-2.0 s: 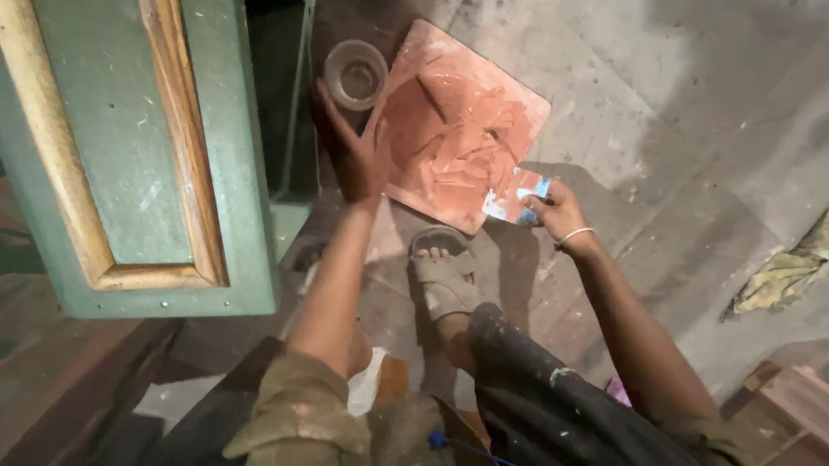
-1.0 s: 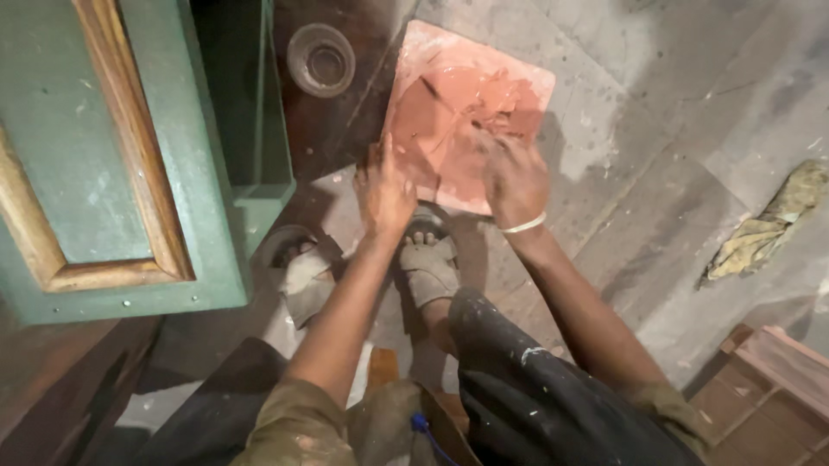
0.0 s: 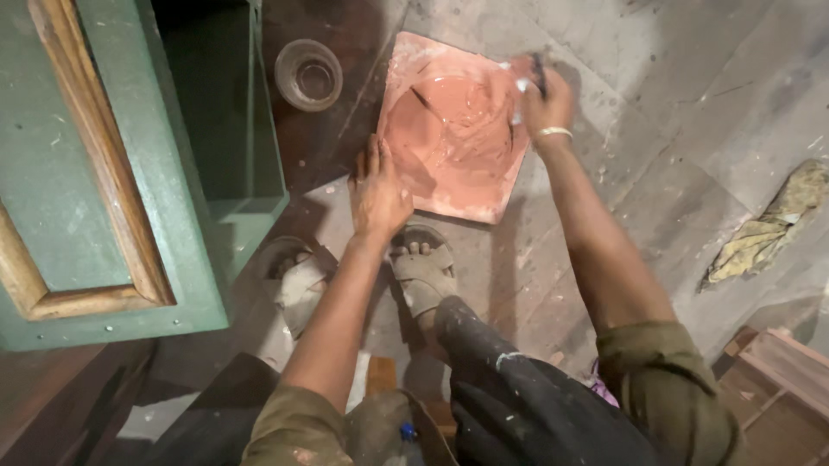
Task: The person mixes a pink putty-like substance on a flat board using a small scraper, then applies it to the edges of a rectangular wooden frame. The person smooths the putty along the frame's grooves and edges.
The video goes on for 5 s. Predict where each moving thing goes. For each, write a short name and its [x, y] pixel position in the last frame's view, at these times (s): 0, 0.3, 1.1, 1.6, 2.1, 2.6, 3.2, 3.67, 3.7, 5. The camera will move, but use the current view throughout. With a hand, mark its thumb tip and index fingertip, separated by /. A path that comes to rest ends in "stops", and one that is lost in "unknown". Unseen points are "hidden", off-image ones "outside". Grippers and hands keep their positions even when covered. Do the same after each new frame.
small flat scraper with blue grip: [525, 80] [492, 104] [440, 106] [465, 90] [469, 103] [510, 175] [481, 124] [468, 108] [463, 127] [529, 163]
clear plastic cup: [308, 75] [308, 75] [308, 75] [308, 75] [308, 75] [308, 75] [308, 75] [308, 75] [308, 75] [438, 155]
left hand: [405, 193]/[378, 139] [407, 194]/[379, 139] [394, 189]/[388, 138] [394, 186]/[383, 142] [412, 205]/[387, 151] [408, 204]/[382, 151] [407, 208]/[382, 157] [361, 94]/[271, 74] [359, 85]/[268, 66] [440, 189]/[428, 124]
right hand: [528, 84]/[528, 70] [500, 105]/[498, 93] [457, 98]/[457, 95] [474, 98]/[465, 82] [479, 114]/[469, 114] [508, 181]/[514, 177] [489, 147]/[477, 134] [472, 139]/[469, 130] [466, 142]/[462, 131] [536, 163]/[531, 166]

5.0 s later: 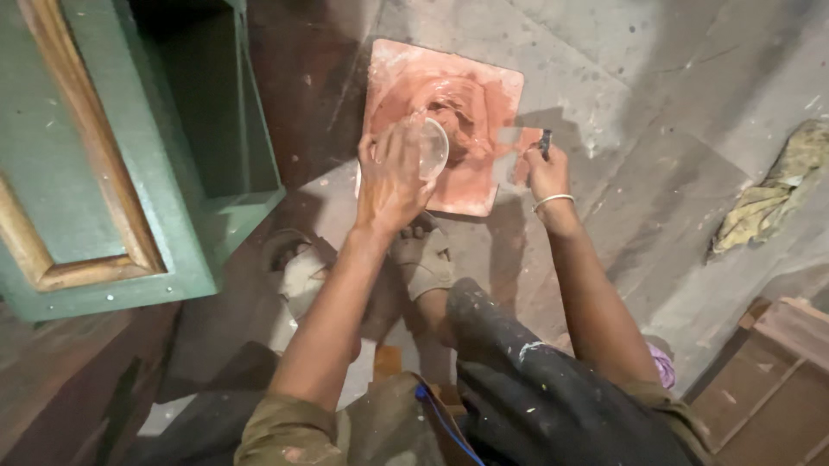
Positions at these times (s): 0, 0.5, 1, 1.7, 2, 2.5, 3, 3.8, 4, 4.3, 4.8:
small flat scraper with blue grip: [523, 153] [489, 172] [458, 118] [542, 111] [536, 103] [554, 93] [535, 85] [480, 88] [535, 71] [556, 109] [553, 113]
clear plastic cup: [424, 146] [430, 139] [408, 166] [566, 202] [569, 201] [556, 189] stops
left hand: [432, 181]/[416, 116] [436, 169]/[415, 110] [426, 184]/[368, 132] [551, 228]/[568, 181] [552, 215]/[574, 186] [470, 183]/[464, 145] [414, 173]/[375, 131] [419, 169]/[395, 127] [412, 173]/[397, 128] [412, 166]/[398, 120] [415, 169]/[401, 120]
right hand: [530, 153]/[525, 156] [499, 171]/[498, 168] [461, 130]/[464, 113] [555, 105]/[551, 101] [549, 96]/[547, 88] [563, 91]/[561, 83] [546, 85]/[548, 81] [489, 103]/[488, 93] [549, 68]/[544, 66] [567, 108]/[566, 106] [561, 116]/[560, 116]

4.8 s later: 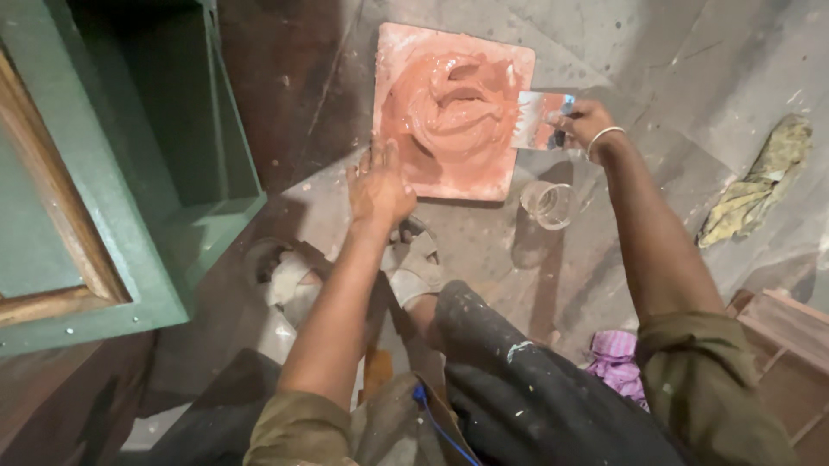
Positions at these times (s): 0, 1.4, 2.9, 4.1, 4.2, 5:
small flat scraper with blue grip: [543, 120] [455, 101] [434, 70] [507, 172] [493, 204] [459, 119]
left hand: [406, 188]/[389, 139] [409, 190]/[395, 141] [405, 190]/[401, 168] [403, 184]/[398, 148] stops
right hand: [552, 122]/[551, 122] [459, 101]/[458, 92] [446, 75]/[431, 67] [516, 172]/[514, 162] [503, 202]/[507, 201] [459, 135]/[456, 114]

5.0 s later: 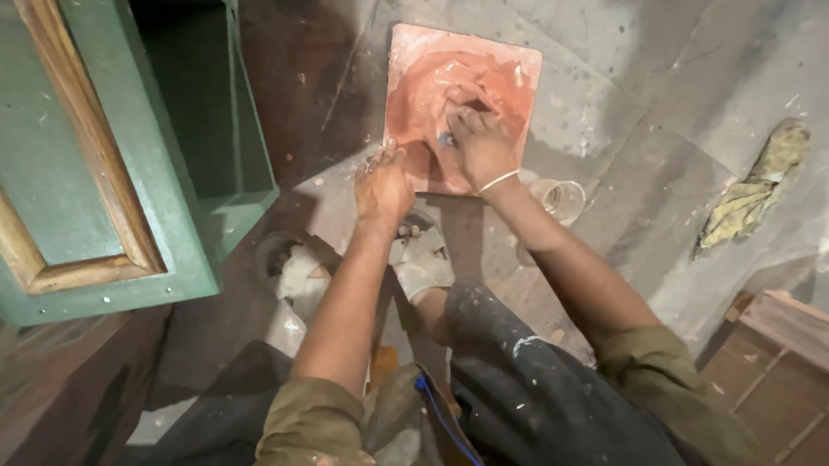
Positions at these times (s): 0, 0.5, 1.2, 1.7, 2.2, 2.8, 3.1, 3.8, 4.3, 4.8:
small flat scraper with blue grip: [456, 122] [553, 107] [532, 120] [490, 131] [464, 125] [504, 90] [459, 97] [459, 81] [431, 155] [444, 94]
left hand: [402, 180]/[399, 149] [402, 181]/[400, 152] [405, 181]/[400, 150] [405, 180]/[400, 149] [403, 185]/[400, 152] [404, 183]/[400, 155] [403, 185]/[399, 154] [394, 191]/[392, 167] [386, 180]/[387, 158] [407, 179]/[406, 149]
right hand: [456, 137]/[453, 117] [563, 104]/[558, 94] [544, 121]/[541, 114] [493, 125]/[503, 125] [466, 127]/[471, 121] [508, 99]/[498, 74] [472, 107]/[472, 92] [464, 89]/[456, 86] [445, 189]/[431, 183] [450, 95]/[452, 93]

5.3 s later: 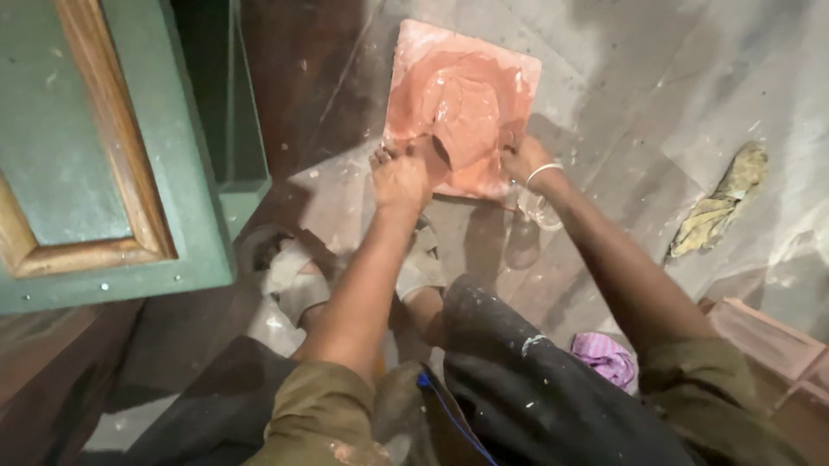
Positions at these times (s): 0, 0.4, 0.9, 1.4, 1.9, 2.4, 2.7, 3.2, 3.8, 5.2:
small flat scraper with blue grip: [506, 155] [472, 179] [500, 97] [506, 70] [431, 137] [460, 97] [506, 107] [478, 182] [476, 133] [506, 108]
left hand: [419, 172]/[408, 152] [408, 164]/[407, 151] [401, 168]/[403, 165] [401, 172]/[404, 165] [403, 165]/[405, 155] [410, 172]/[406, 151] [411, 185]/[410, 151] [440, 184]/[409, 152] [412, 184]/[409, 152] [409, 186]/[407, 151]
right hand: [505, 151]/[502, 145] [480, 178]/[483, 172] [502, 105]/[499, 100] [510, 73]/[516, 69] [446, 147]/[434, 139] [473, 103]/[468, 102] [506, 102]/[505, 91] [492, 172]/[494, 162] [474, 155]/[466, 149] [505, 109]/[510, 104]

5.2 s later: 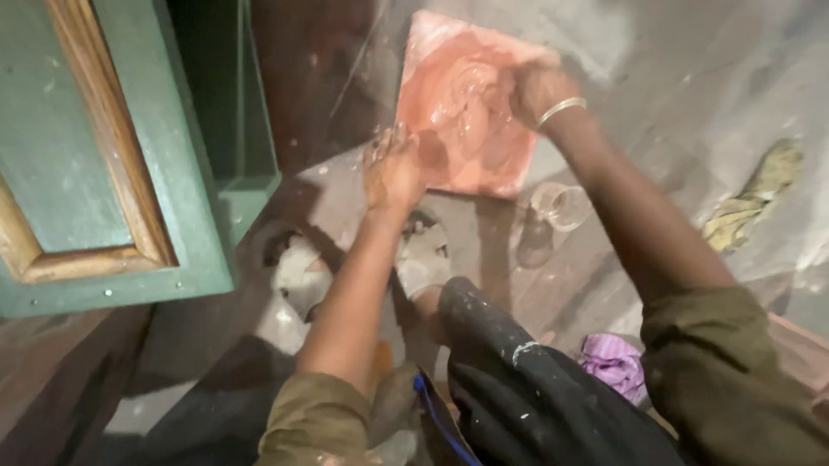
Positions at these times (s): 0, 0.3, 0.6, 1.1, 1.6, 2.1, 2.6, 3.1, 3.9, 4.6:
small flat scraper with blue grip: [516, 93] [499, 175] [468, 148] [485, 120] [511, 88] [425, 149] [455, 107] [509, 157] [478, 120] [453, 155]
left hand: [415, 173]/[414, 137] [413, 159]/[409, 128] [413, 156]/[406, 129] [409, 163]/[407, 129] [409, 171]/[407, 133] [387, 161]/[376, 126] [412, 157]/[402, 131] [404, 155]/[399, 132] [405, 157]/[399, 110] [407, 157]/[378, 110]
right hand: [515, 95]/[520, 90] [493, 186]/[507, 187] [480, 142]/[482, 138] [486, 143]/[476, 127] [513, 107]/[517, 107] [433, 157]/[421, 148] [459, 109]/[467, 108] [501, 156]/[508, 153] [474, 135]/[471, 121] [461, 172]/[463, 166]

